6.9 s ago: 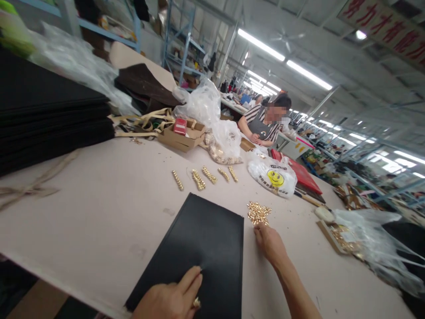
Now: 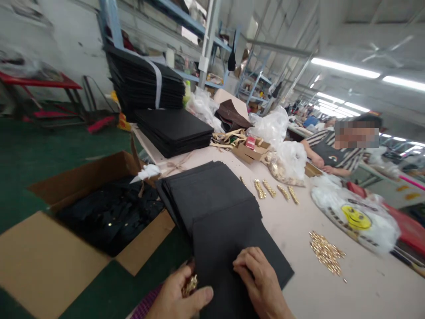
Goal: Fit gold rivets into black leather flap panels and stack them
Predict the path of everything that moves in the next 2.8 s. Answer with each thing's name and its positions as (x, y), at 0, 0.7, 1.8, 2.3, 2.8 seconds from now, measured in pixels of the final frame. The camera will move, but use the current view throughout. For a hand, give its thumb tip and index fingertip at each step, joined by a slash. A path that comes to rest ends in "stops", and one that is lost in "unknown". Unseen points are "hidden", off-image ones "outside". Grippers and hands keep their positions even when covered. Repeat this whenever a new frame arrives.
black leather flap panel: (229, 257) (237, 283) (283, 284) (279, 287) (276, 289)
handful of gold rivet parts: (191, 285) (202, 288) hidden hidden outside
left hand: (219, 288)/(222, 269) (228, 291)/(236, 286) (259, 311)/(295, 309) unknown
right hand: (239, 263)/(234, 269) (240, 279)/(237, 281) unknown

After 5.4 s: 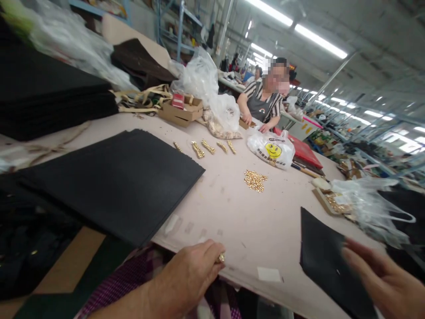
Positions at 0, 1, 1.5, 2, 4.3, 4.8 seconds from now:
black leather flap panel: (123, 182) (123, 182) (123, 182) (123, 182) (226, 218) (223, 220)
handful of gold rivet parts: (220, 259) hidden hidden (140, 246) (208, 255) (209, 260)
left hand: (216, 264)/(223, 264) (171, 255)/(181, 255) (155, 251)/(165, 251) (146, 245)/(149, 247) (187, 254)/(226, 228) unknown
right hand: (326, 252)/(323, 243) (189, 253)/(183, 255) (172, 246)/(165, 248) (164, 215)/(159, 213) unknown

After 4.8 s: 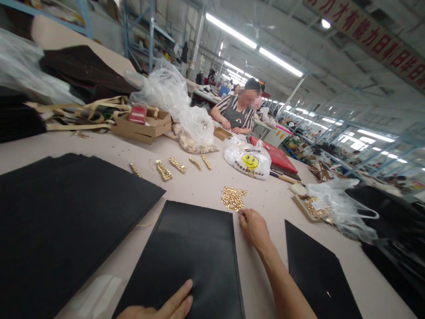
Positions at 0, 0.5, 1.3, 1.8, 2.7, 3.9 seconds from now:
black leather flap panel: (189, 274) (188, 272) (177, 269) (176, 266) (175, 270) (173, 265)
right hand: (243, 216)/(240, 212) (241, 210)/(241, 210) (194, 292)/(186, 304) (195, 287)/(196, 293) (195, 289)/(193, 296) (195, 288)/(197, 286)

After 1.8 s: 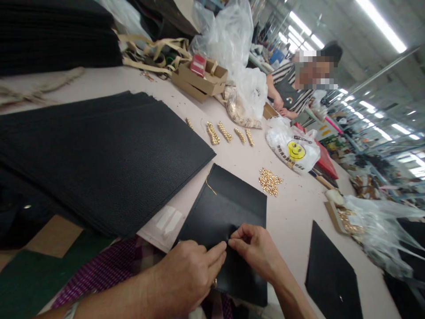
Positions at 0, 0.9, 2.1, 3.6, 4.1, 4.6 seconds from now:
black leather flap panel: (229, 222) (227, 222) (227, 226) (347, 278) stops
black leather flap panel: hidden hidden hidden (123, 164) (123, 164) (121, 221)
handful of gold rivet parts: (215, 283) (216, 282) (216, 283) hidden (105, 288) (56, 291)
left hand: (213, 280)/(227, 257) (214, 282)/(227, 258) (215, 277)/(229, 257) (207, 279)/(212, 288) (128, 292)/(134, 282) (98, 272)/(130, 248)
right hand: (233, 241)/(233, 246) (234, 243)/(232, 248) (231, 242)/(233, 241) (227, 298)/(209, 295) (161, 199)/(153, 198) (154, 206)/(147, 213)

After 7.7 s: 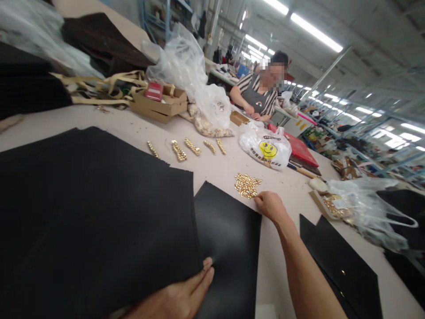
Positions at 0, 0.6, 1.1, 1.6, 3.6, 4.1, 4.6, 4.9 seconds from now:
black leather flap panel: (229, 248) (223, 262) (222, 256) (221, 245) (332, 261) (318, 226) (315, 249) (340, 264)
left hand: (187, 318)/(217, 270) outside/(215, 282) outside/(214, 287) (205, 318)/(214, 285) unknown
right hand: (258, 198)/(257, 203) (229, 239)/(230, 238) (212, 267)/(210, 274) (213, 265)/(212, 269) (359, 245)/(352, 245) unknown

